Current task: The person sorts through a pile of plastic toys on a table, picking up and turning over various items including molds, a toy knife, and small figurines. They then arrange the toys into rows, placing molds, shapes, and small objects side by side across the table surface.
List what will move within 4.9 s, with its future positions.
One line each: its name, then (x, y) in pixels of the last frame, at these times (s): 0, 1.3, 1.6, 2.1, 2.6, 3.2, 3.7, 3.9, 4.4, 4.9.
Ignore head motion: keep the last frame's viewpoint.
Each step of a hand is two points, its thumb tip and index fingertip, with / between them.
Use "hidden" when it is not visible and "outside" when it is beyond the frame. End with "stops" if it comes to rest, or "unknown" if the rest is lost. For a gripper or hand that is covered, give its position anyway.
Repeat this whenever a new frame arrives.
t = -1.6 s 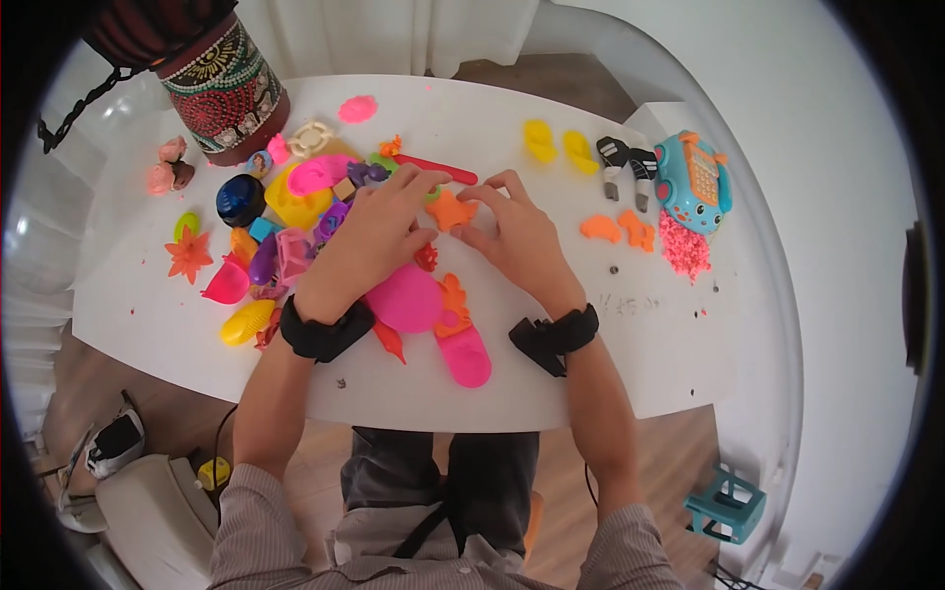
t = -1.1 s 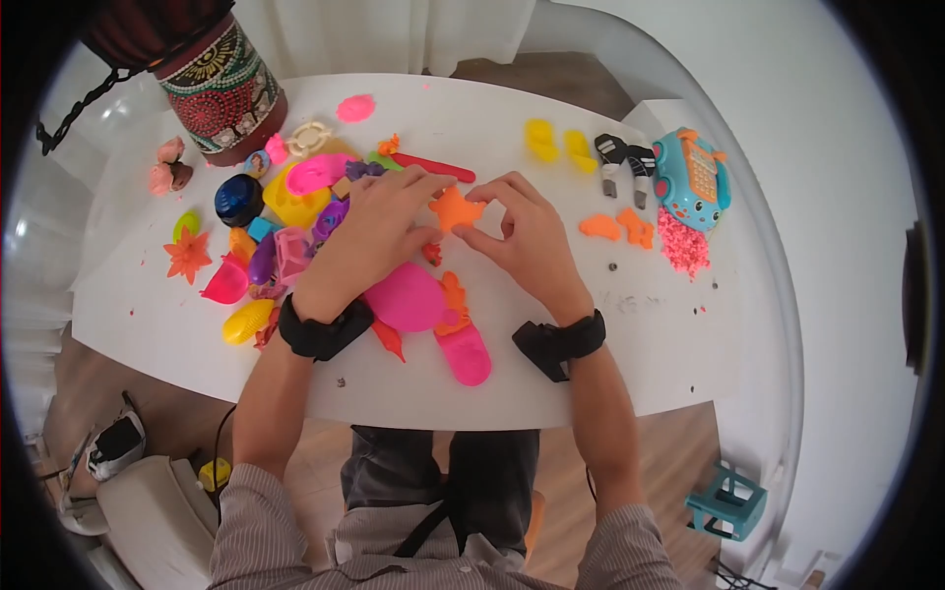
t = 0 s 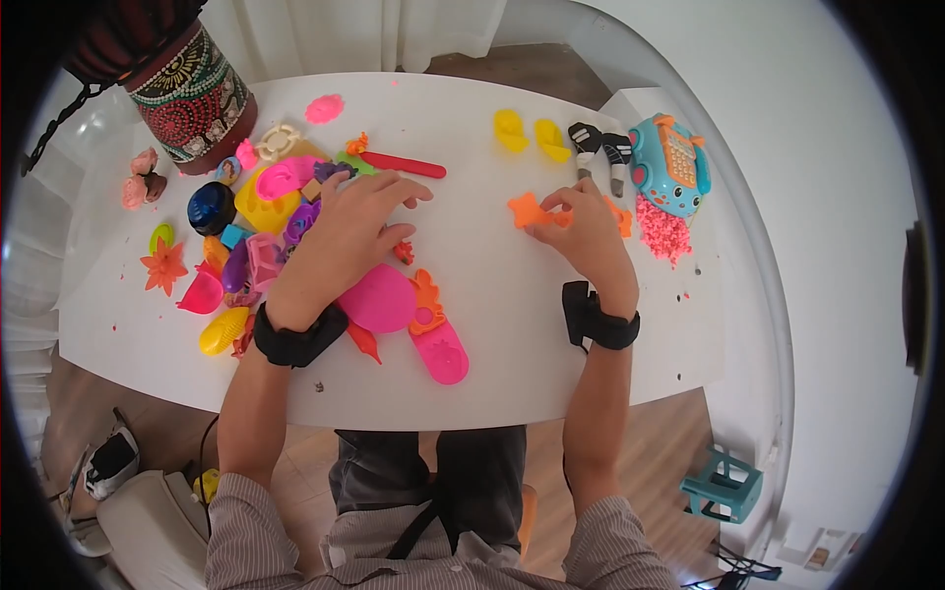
orange mold with round hole: (425, 301) (425, 250) (410, 230) (436, 217) (430, 216) (460, 185) (479, 200) (486, 207) stops
pink toy slipper: (442, 353) (442, 353) (442, 353) (442, 353) (442, 353) (442, 353) (442, 353) (442, 353) (434, 333) (419, 285)
left hand: (401, 233)/(419, 201) (391, 212)/(390, 201) (387, 212)/(406, 194) (416, 231)/(427, 196) (403, 222)/(429, 184) (407, 234)/(433, 204) (407, 231)/(429, 210) (403, 225)/(421, 201) (399, 236)/(400, 206) (392, 222)/(397, 205)
right hand: (536, 232)/(551, 212) (425, 284)/(412, 217) (426, 249)/(419, 213) (472, 200)/(457, 193) (432, 256)/(443, 227) (492, 227)/(498, 202) (479, 246)/(478, 225) (487, 241)/(488, 225) (455, 344)/(426, 283) (436, 300)/(415, 254)

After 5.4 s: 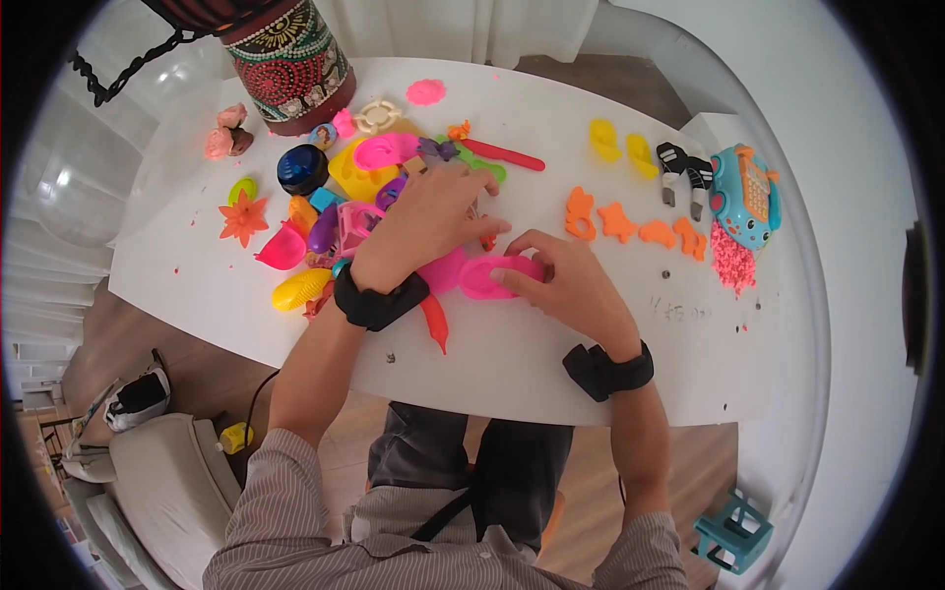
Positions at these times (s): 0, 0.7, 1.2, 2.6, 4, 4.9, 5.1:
pink toy slipper: (499, 276) (494, 265) (489, 263) (500, 254) stops
teal round toy with colorful sticker: hidden hidden (473, 205) (557, 207) (551, 213) (565, 208) (563, 212)
left hand: (493, 220)/(489, 192) (500, 192)/(477, 178) (496, 147)/(484, 161) (541, 241)/(571, 166) (533, 236)/(568, 192) (564, 258)/(580, 178) (562, 255)/(578, 184)
right hand: (503, 280)/(520, 262) (512, 278)/(501, 246) (496, 272)/(501, 208) (543, 249)/(576, 173) (551, 237)/(574, 211) (551, 246)/(579, 224) (547, 248)/(576, 232)

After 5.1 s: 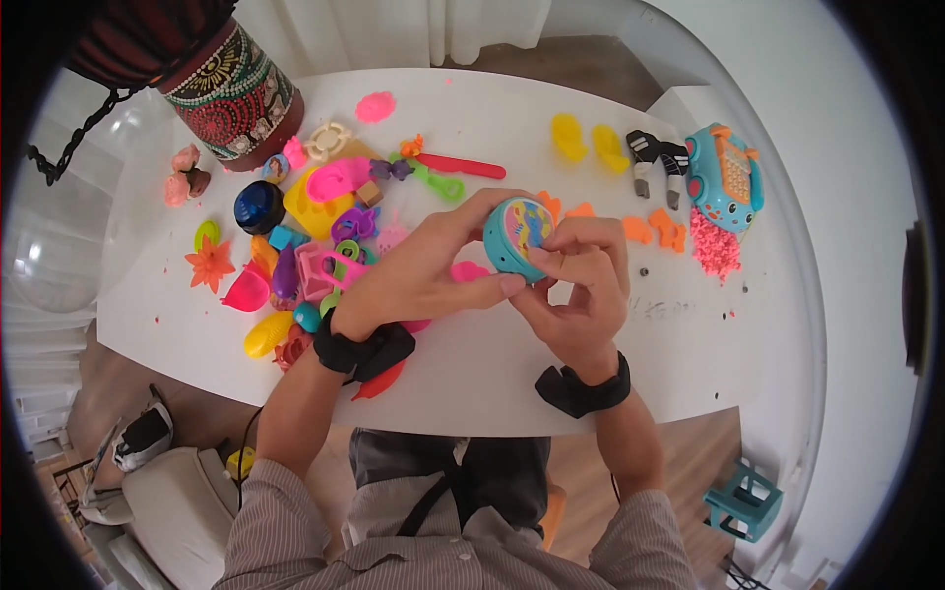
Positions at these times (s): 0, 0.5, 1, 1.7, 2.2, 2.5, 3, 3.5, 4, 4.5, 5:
pink toy slipper: (468, 274) (468, 274) (468, 274) (468, 274) (468, 274) (468, 274) (468, 274) (456, 291) (453, 287) (438, 333) (441, 336)
teal round toy with colorful sticker: (518, 237) (506, 216) (516, 242) (512, 233) (513, 241) (512, 235) (431, 196) (424, 200) stops
left hand: (520, 286)/(534, 202) (509, 273)/(519, 171) (493, 285)/(516, 195) (503, 276)/(520, 184) (501, 282)/(526, 194) (501, 273)/(515, 195) (430, 201)/(443, 158) (382, 163)/(396, 146) (389, 176)/(399, 174) (411, 180)/(416, 179) (403, 181)/(405, 183)
right hand: (506, 275)/(533, 261) (505, 283)/(536, 201) (506, 282)/(523, 195) (502, 281)/(521, 204) (510, 290)/(557, 238) (521, 267)/(538, 199) (470, 307)/(458, 252) (477, 310)/(464, 271) (464, 294)/(457, 262) (442, 346)/(408, 301) (441, 318)/(424, 280)

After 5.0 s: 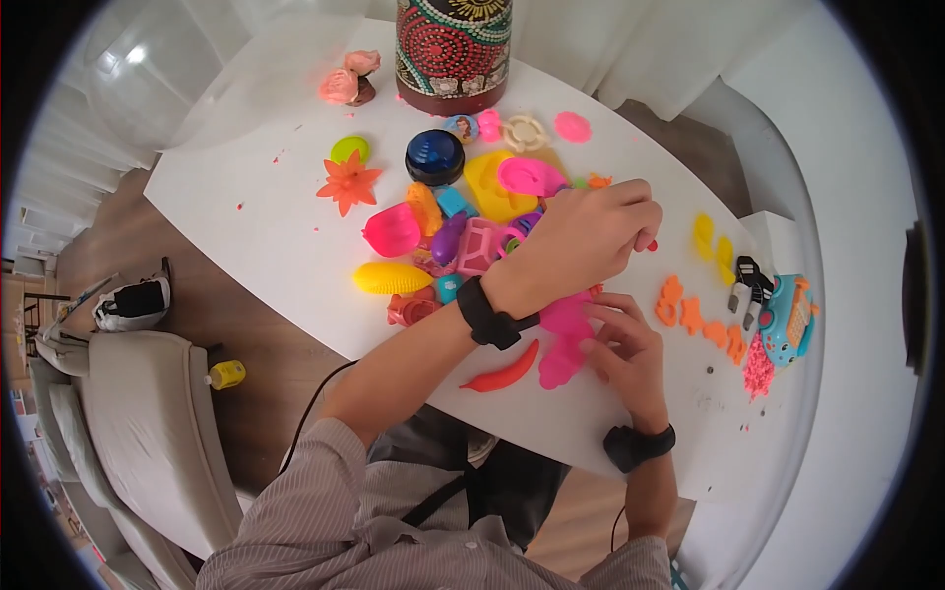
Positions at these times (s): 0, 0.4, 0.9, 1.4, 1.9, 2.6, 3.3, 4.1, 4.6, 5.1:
small teal toy bottle: (447, 288) (447, 288) (447, 288) (447, 288) (447, 288) (448, 289) (443, 280) (436, 189) (425, 190) (661, 141)
left hand: (624, 228)/(634, 234) (606, 194)/(613, 202) (652, 298)/(652, 298) (652, 261)/(657, 271) (396, 205)/(401, 193) (444, 322)/(449, 289) (446, 306)/(441, 274) (460, 218)/(432, 193) (454, 212)/(407, 191) (683, 171)/(665, 121)
right hand: (583, 348)/(584, 310) (603, 332)/(609, 308) (584, 336)/(586, 320) (581, 337)/(591, 310) (588, 338)/(597, 312) (604, 337)/(602, 324) (601, 332)/(597, 322) (613, 335)/(605, 326) (612, 333)/(606, 325) (653, 311)/(640, 315)

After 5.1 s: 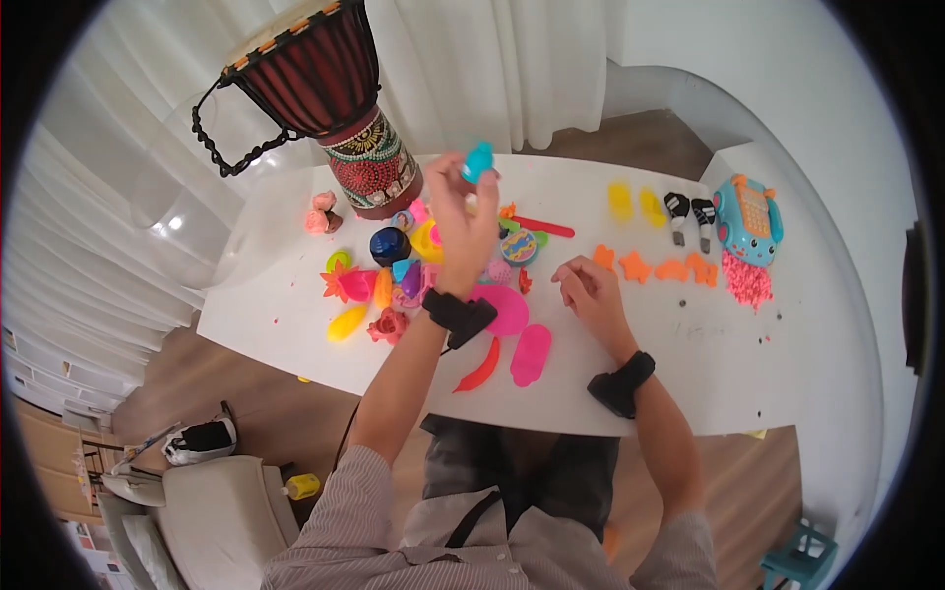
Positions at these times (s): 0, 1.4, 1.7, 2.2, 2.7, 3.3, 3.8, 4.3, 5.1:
red toy chili pepper: (481, 370) (481, 370) (474, 377) (491, 279) (546, 229) (549, 235) (547, 240) (546, 240) (528, 259)
small teal toy bottle: (477, 162) (481, 219) (501, 217) (489, 189) (508, 208) (506, 210) (507, 220) (498, 220) (497, 211)
left hand: (485, 171)/(455, 153) (478, 209)/(466, 202) (497, 220)/(488, 202) (486, 201)/(487, 169) (511, 223)/(506, 179) (515, 220)/(509, 178) (501, 211)/(509, 203) (509, 225)/(502, 203) (516, 221)/(518, 185)
right hand: (561, 273)/(557, 282) (494, 332)/(484, 307) (484, 378)/(472, 360) (493, 296)/(487, 273) (551, 231)/(541, 217) (547, 237)/(542, 220) (545, 242)/(540, 221) (541, 244)/(542, 222) (513, 262)/(518, 241)

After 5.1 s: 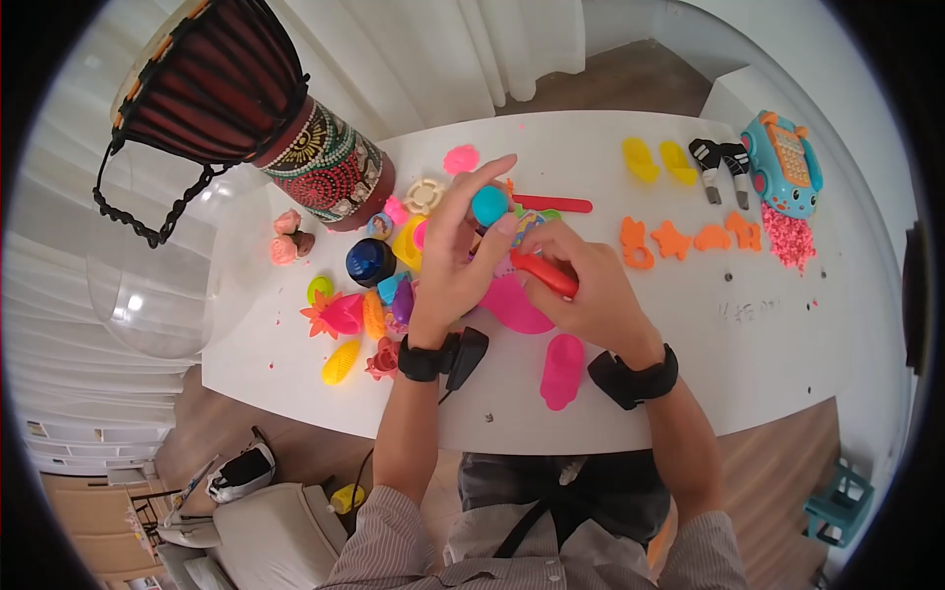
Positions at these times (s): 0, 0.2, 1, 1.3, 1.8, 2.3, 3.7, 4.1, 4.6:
red toy chili pepper: (545, 271) (537, 278) hidden hidden hidden hidden (487, 245) stops
small teal toy bottle: (490, 205) (491, 209) (535, 235) (536, 235) (533, 233) (533, 234) (525, 228) (461, 208) hidden
left hand: (520, 223)/(514, 170) (521, 218)/(516, 166) (551, 258)/(557, 191) (557, 252)/(555, 199) (546, 252)/(543, 211) (543, 254)/(544, 210) (541, 247)/(531, 212) (475, 213)/(471, 194) (476, 226)/(480, 205)
right hand: (525, 278)/(527, 249) (523, 286)/(521, 263) (560, 226)/(555, 220) (563, 230)/(559, 227) (563, 235)/(556, 223) (556, 231)/(556, 229) (549, 236)/(546, 248) (527, 289)/(534, 265) (533, 285)/(531, 263)

